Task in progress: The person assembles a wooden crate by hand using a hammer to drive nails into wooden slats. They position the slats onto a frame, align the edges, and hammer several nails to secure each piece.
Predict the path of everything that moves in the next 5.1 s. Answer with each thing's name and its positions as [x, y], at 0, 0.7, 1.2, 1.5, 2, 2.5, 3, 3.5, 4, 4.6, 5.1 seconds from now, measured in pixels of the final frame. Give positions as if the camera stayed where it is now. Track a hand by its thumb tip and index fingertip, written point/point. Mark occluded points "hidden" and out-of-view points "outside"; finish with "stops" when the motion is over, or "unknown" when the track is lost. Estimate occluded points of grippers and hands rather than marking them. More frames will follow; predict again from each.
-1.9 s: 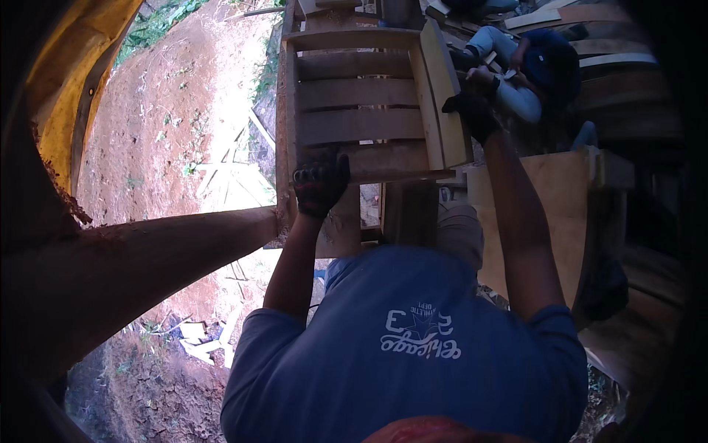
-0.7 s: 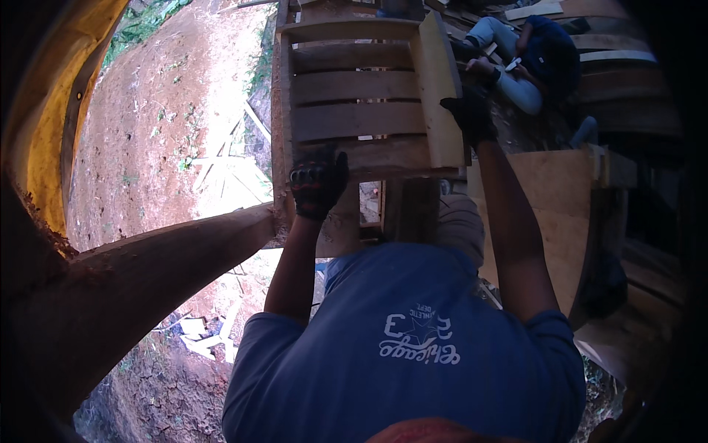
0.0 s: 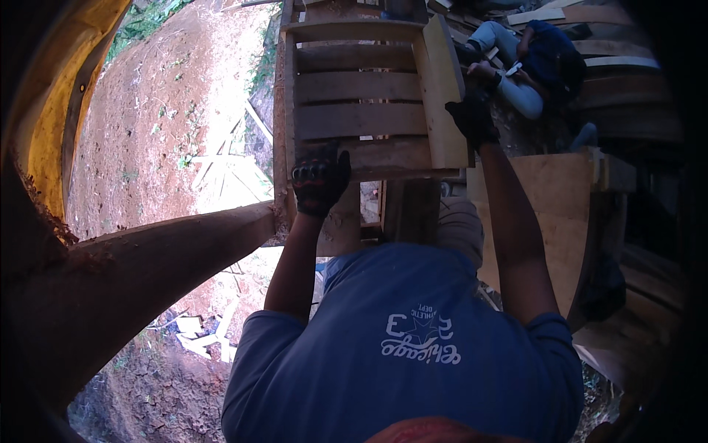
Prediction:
right hand: [447, 103]/[452, 105] [448, 135]/[455, 118] [446, 131]/[454, 120] [446, 129]/[455, 118] [445, 128]/[448, 123] [445, 128]/[445, 125] [444, 130]/[444, 126] [444, 127]/[452, 117] [444, 127]/[452, 119] [447, 125]/[447, 122] [446, 122]/[444, 119]

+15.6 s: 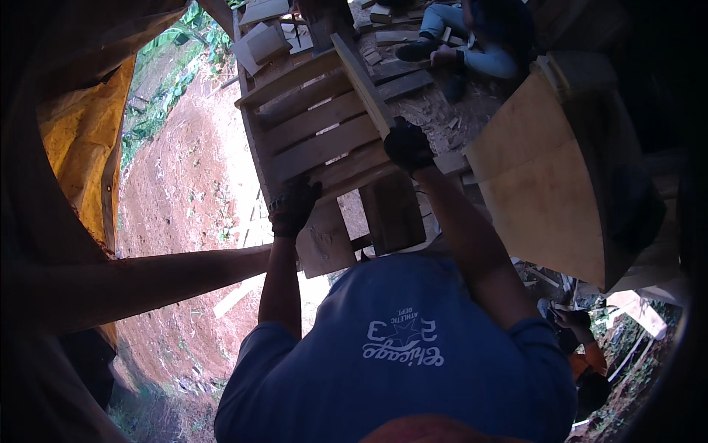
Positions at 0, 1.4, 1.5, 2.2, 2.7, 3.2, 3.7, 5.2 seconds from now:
slatted wooden crate frame: [321, 131] [319, 126] [311, 130] [304, 152] [300, 132] [301, 134] [302, 129] [311, 132]
tapered wooden board: [364, 89] [370, 87] [361, 87] [371, 92] [374, 72] [356, 64] [354, 59] [362, 71]
left hand: [316, 187]/[305, 178] [368, 171]/[339, 174] [362, 168]/[331, 171] [330, 141]/[289, 143] [301, 121]/[273, 123] [273, 130]/[264, 111] [262, 100]/[258, 117] [241, 83]/[237, 85]
right hand: [388, 138]/[394, 136] [393, 125]/[380, 92] [391, 118]/[375, 87] [365, 77]/[347, 80] [369, 58]/[338, 56] [357, 71]/[341, 56] [351, 68]/[329, 42] [316, 23]/[322, 51]

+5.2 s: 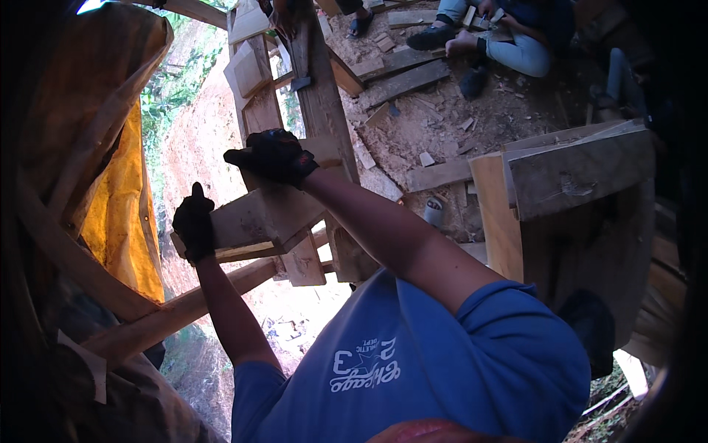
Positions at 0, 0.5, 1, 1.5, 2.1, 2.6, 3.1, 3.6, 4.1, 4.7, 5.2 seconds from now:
slatted wooden crate frame: [265, 213] [267, 232] stops
tapered wooden board: [285, 177] [291, 175] [275, 167] [282, 169] [284, 171] [282, 173] [286, 167] [284, 163] [284, 159] [284, 160] [285, 168]
left hand: [203, 195]/[202, 194] [228, 178]/[223, 160] [245, 157]/[236, 148] [247, 155]/[235, 147] [250, 152]/[238, 142] [250, 155]/[235, 145] [252, 145]/[240, 137] [248, 127]/[237, 130] [249, 121]/[239, 123] [248, 121]/[237, 124] [247, 141]/[236, 136]
right hand: [228, 158]/[255, 153] [228, 170]/[253, 168] [264, 147]/[261, 139] [309, 129]/[318, 143] [319, 137]/[315, 131] [311, 132]/[317, 144] [325, 141]/[314, 137] stops

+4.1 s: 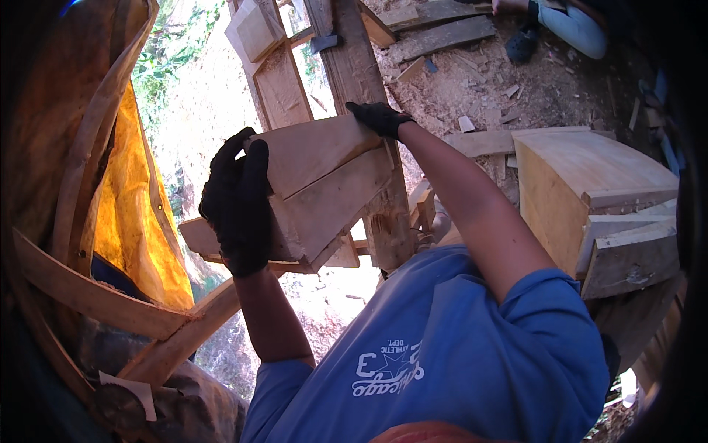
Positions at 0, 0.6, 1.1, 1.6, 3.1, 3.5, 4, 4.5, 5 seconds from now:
tapered wooden board: [313, 152] [313, 154] [314, 163] [318, 180] [328, 56] [321, 155] [309, 197] [311, 194] [337, 184]
left hand: [263, 142]/[249, 136] [262, 141]/[246, 138] [265, 168]/[249, 155] [277, 212]/[268, 196] [263, 260]/[226, 249] [266, 265]/[226, 257] [270, 236]/[248, 223] [258, 230]/[248, 210] [259, 235]/[251, 215]
right hand: [366, 119]/[345, 102] [362, 117]/[347, 105] [362, 115]/[348, 107] [351, 117]/[361, 122] [346, 102]/[338, 78] [355, 164]/[330, 142] [352, 175]/[326, 163] [356, 170]/[329, 156] [362, 172]/[334, 158]

